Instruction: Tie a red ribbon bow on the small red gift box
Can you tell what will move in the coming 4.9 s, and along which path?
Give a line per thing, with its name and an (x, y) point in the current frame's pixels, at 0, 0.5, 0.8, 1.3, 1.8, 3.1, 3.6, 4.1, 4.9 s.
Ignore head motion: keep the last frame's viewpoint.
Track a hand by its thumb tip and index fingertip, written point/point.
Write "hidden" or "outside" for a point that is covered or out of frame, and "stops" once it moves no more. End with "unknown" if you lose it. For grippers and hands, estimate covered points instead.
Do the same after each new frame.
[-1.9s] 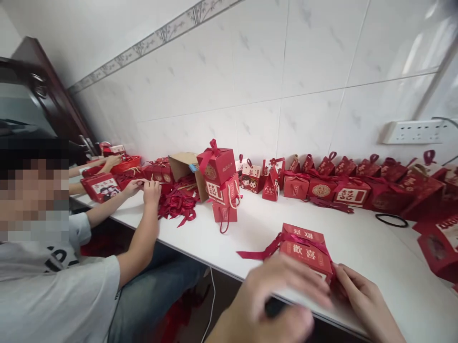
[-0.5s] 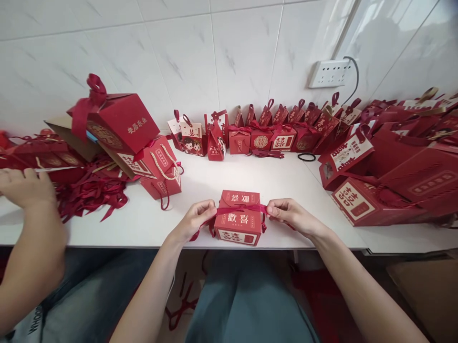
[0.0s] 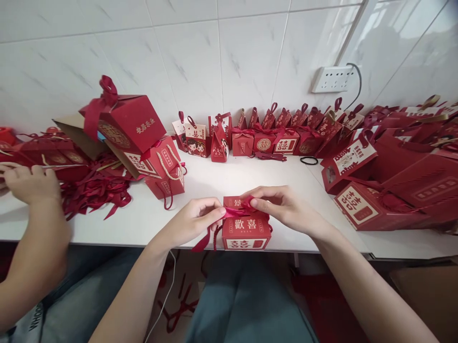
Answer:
small red gift box with gold characters: (245, 225) (243, 226) (237, 228) (237, 228) (240, 227) stops
red satin ribbon: (240, 211) (234, 207) (229, 206) (232, 206) (238, 204) stops
left hand: (228, 208)/(218, 222) (214, 213)/(229, 208) (219, 208)/(221, 213) (234, 198)/(240, 200) (233, 195)/(232, 198) (245, 189)/(249, 194) (234, 193)/(234, 197) (225, 207)/(234, 208) (237, 213)/(237, 209)
right hand: (250, 202)/(246, 209) (246, 201)/(237, 204) (238, 201)/(231, 205) (237, 205)/(232, 207) (241, 205)/(246, 202) (239, 208)/(245, 206) (238, 205)/(250, 205) stops

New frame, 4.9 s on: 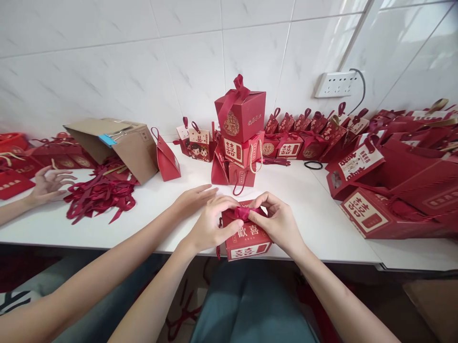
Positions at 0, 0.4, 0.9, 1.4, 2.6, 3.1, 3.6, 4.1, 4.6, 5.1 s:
red satin ribbon: (242, 213) (243, 212) (243, 212) (245, 215) (246, 216) (247, 219) (250, 221) (247, 221) stops
left hand: (242, 219)/(242, 215) (244, 215)/(240, 213) (247, 217)/(239, 211) (245, 211)/(238, 215) (245, 209)/(239, 216) (238, 211)/(232, 218) (234, 225)/(233, 227) (233, 228)/(233, 233) (235, 231)/(234, 236) (236, 233)/(234, 235)
right hand: (246, 210)/(256, 211) (248, 209)/(256, 211) (250, 210)/(254, 211) (247, 209)/(251, 211) (257, 221)/(251, 225) (267, 221)/(258, 222) (275, 224)/(270, 219) (259, 217)/(273, 235) (259, 209)/(274, 232) (257, 210)/(269, 230)

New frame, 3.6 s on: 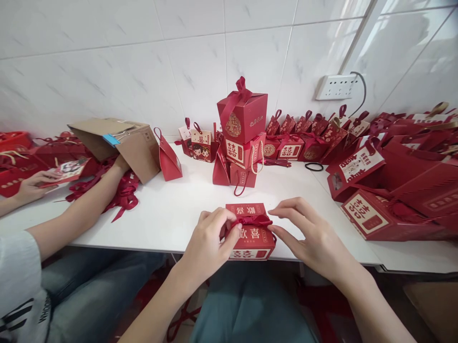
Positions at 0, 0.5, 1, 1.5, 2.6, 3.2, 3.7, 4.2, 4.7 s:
left hand: (235, 224)/(234, 227) (234, 227)/(233, 232) (236, 231)/(234, 235) (237, 232)/(235, 234) (236, 228)/(230, 232) (232, 218)/(230, 224) (232, 214)/(226, 228) stops
right hand: (276, 224)/(271, 219) (260, 216)/(273, 235) (260, 209)/(275, 232) (258, 210)/(269, 230) (260, 223)/(274, 232) (265, 220)/(281, 239) (263, 215)/(276, 230) (268, 215)/(278, 228) (272, 216)/(279, 228)

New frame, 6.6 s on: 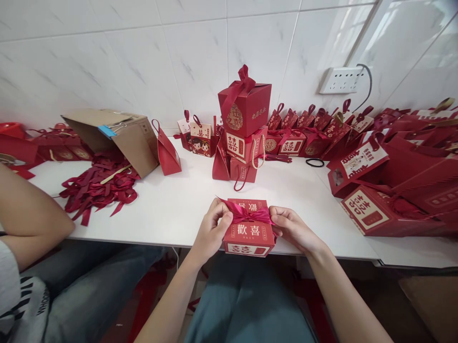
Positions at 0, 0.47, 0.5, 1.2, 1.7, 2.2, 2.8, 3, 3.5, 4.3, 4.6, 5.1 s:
small red gift box with gold characters: (248, 229) (249, 229) (249, 229) (234, 234) (244, 238) (248, 237) (251, 233) stops
red satin ribbon: (248, 216) (249, 216) (249, 216) (238, 219) (242, 222) (249, 222) (255, 225) (259, 223) (253, 222) stops
left hand: (232, 210)/(225, 223) (232, 210)/(226, 222) (232, 210)/(226, 223) (217, 213)/(210, 227) (229, 218)/(226, 231) (228, 223)/(238, 222) (236, 225)/(258, 224) (249, 223)/(255, 226) (249, 225)/(259, 221) (230, 221)/(218, 239) (230, 220)/(217, 236) (207, 206)/(217, 204)
right hand: (271, 215)/(279, 227) (269, 214)/(279, 227) (269, 215)/(279, 227) (269, 200)/(271, 209) (228, 205)/(231, 212) (235, 204)/(236, 211) (258, 201)/(261, 215) (256, 202)/(260, 206) (249, 195)/(250, 191) (271, 220)/(283, 239) (274, 217)/(283, 235) (278, 242)/(285, 223)

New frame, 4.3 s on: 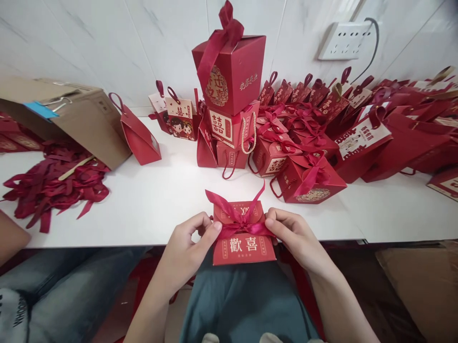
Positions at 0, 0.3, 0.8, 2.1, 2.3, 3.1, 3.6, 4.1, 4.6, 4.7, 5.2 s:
small red gift box with gold characters: (242, 233) (242, 234) (242, 234) (246, 222) (246, 222) (245, 215) (242, 214) (242, 216) (249, 219) (247, 222) (244, 227)
red satin ribbon: (242, 226) (242, 226) (241, 223) (243, 216) (244, 217) (242, 206) (240, 207) (240, 208) (245, 210) (244, 212) (243, 216)
left hand: (217, 222)/(204, 242) (216, 220)/(202, 239) (188, 207)/(201, 200) (226, 252)/(239, 228) (229, 255)/(240, 229) (223, 237)/(224, 224) (224, 252)/(224, 250) (193, 249)/(194, 254) (241, 206)/(243, 207) (243, 208)/(244, 208) (240, 210)/(240, 212)
right hand: (264, 218)/(276, 236) (266, 214)/(276, 231) (271, 241)/(277, 217) (280, 243)/(273, 241) (273, 257)/(263, 251) (273, 252)/(260, 245) (273, 257)/(259, 245) (275, 286)/(264, 281) (210, 257)/(212, 277) (211, 254)/(214, 273) (222, 268)/(225, 283)

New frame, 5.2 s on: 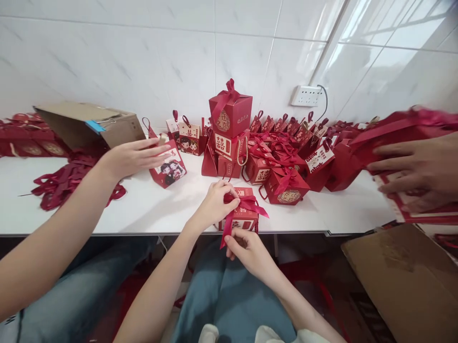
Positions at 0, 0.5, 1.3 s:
right hand: (224, 238)/(226, 251) (263, 206)/(265, 221) (261, 219)/(264, 236)

